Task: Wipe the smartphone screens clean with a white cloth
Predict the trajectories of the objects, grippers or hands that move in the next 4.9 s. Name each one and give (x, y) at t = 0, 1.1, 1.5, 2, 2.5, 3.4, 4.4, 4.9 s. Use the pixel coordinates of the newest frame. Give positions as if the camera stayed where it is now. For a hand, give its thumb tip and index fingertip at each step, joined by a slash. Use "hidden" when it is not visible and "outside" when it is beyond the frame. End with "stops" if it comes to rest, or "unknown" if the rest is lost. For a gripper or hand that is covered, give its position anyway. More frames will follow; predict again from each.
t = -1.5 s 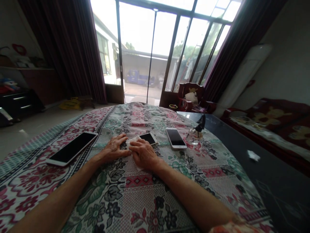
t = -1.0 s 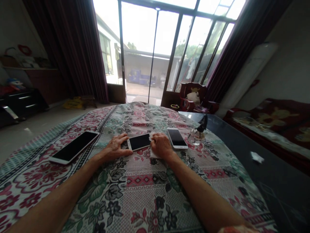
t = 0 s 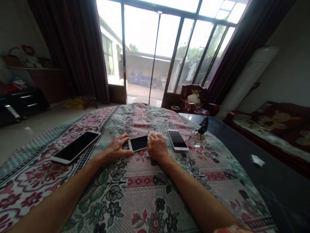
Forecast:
white smartphone: (142, 142) (145, 142) (145, 142) (145, 142) (142, 143) (142, 143) (142, 149) (140, 150)
white cloth: (149, 144) (137, 139) (135, 142) (136, 142) (146, 143) (152, 141) (145, 138) (139, 140)
left hand: (132, 152)/(131, 140) (130, 152)/(130, 140) (129, 152)/(130, 140) (131, 152)/(130, 140) (132, 152)/(129, 140) (132, 153)/(129, 140) (133, 155)/(132, 149) (135, 159)/(133, 152)
right hand: (148, 140)/(147, 139) (134, 148)/(129, 145) (134, 152)/(129, 148) (133, 147)/(128, 143) (144, 149)/(141, 143) (152, 143)/(149, 139) (141, 144)/(139, 146) (141, 143)/(136, 145)

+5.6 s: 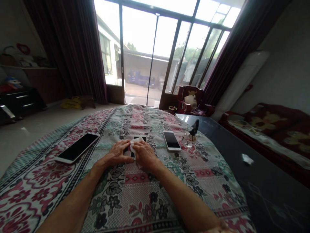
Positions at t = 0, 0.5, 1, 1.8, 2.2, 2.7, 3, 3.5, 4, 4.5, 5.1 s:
white cloth: (137, 142) (136, 136) (136, 148) (142, 140) (140, 141) (133, 147) (138, 142) (134, 143) (133, 145) (142, 138) (133, 148)
right hand: (135, 152)/(130, 151) (136, 139)/(131, 138) (138, 158)/(131, 156) (141, 140)/(138, 139) (140, 142)/(135, 140) (137, 154)/(130, 157) (138, 142)/(132, 141) (138, 151)/(130, 152) (140, 152)/(130, 153) (145, 142)/(138, 144) (138, 152)/(132, 156)

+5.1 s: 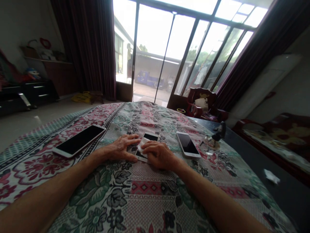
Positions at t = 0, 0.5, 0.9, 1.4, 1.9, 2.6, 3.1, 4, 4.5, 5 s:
white cloth: (143, 147) (151, 138) (140, 151) (149, 136) (137, 152) (143, 138) (140, 143) (152, 137) (147, 136) (145, 148)
left hand: (135, 161)/(142, 142) (136, 161)/(142, 142) (135, 162)/(142, 143) (133, 159)/(140, 142) (123, 150)/(139, 144) (127, 149)/(138, 144) (128, 149)/(138, 144) (132, 161)/(141, 140) (135, 163)/(141, 138) (135, 164)/(141, 139)
right hand: (149, 154)/(141, 157) (156, 145)/(150, 149) (148, 157)/(141, 162) (152, 141)/(146, 142) (148, 157)/(139, 161) (148, 144)/(140, 142) (147, 152)/(137, 151) (155, 141)/(147, 138) (150, 141)/(142, 138) (152, 162)/(139, 158)

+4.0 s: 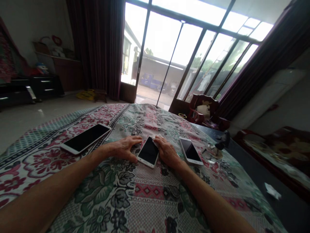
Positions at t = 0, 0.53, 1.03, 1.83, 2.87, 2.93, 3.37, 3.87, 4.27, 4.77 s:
white cloth: (156, 140) (151, 139) (150, 152) (148, 138) (149, 139) (147, 140) (140, 154) (148, 139) (140, 159) (149, 139)
right hand: (158, 145)/(150, 141) (154, 144)/(146, 141) (156, 166)/(143, 160) (152, 143)/(144, 140) (153, 143)/(144, 142) (152, 145)/(142, 145) (149, 157)/(136, 160) (152, 143)/(144, 142) (146, 160)/(133, 164) (153, 144)/(144, 144)

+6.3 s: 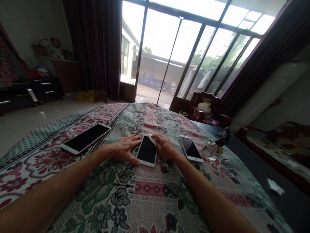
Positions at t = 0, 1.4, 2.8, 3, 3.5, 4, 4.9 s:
white smartphone: (147, 150) (146, 144) (151, 143) (149, 144) stops
white cloth: (152, 138) (152, 152) (142, 140) (150, 141) (150, 138) (147, 141) (158, 141)
left hand: (138, 166)/(144, 142) (138, 154)/(137, 139) stops
right hand: (157, 142)/(150, 138) (151, 144)/(146, 143) (142, 150)/(133, 148) (153, 146)/(145, 145) (149, 146)/(142, 145) (149, 149)/(140, 148) (160, 143)/(156, 137)

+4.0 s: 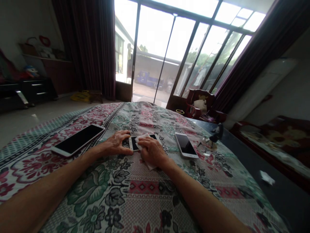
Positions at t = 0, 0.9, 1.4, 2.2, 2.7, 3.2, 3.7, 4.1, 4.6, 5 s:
white cloth: (142, 140) (154, 139) (155, 140) (157, 146) (153, 141) (147, 140) (157, 139) (137, 142) (156, 145) (138, 143)
right hand: (144, 148)/(135, 147) (156, 141)/(151, 136) (156, 142)/(153, 138) (159, 144)/(155, 138) (152, 145)/(145, 144) (146, 148)/(140, 145) (154, 146)/(148, 142) (135, 155)/(129, 154) (157, 146)/(153, 148) (137, 154)/(131, 154)

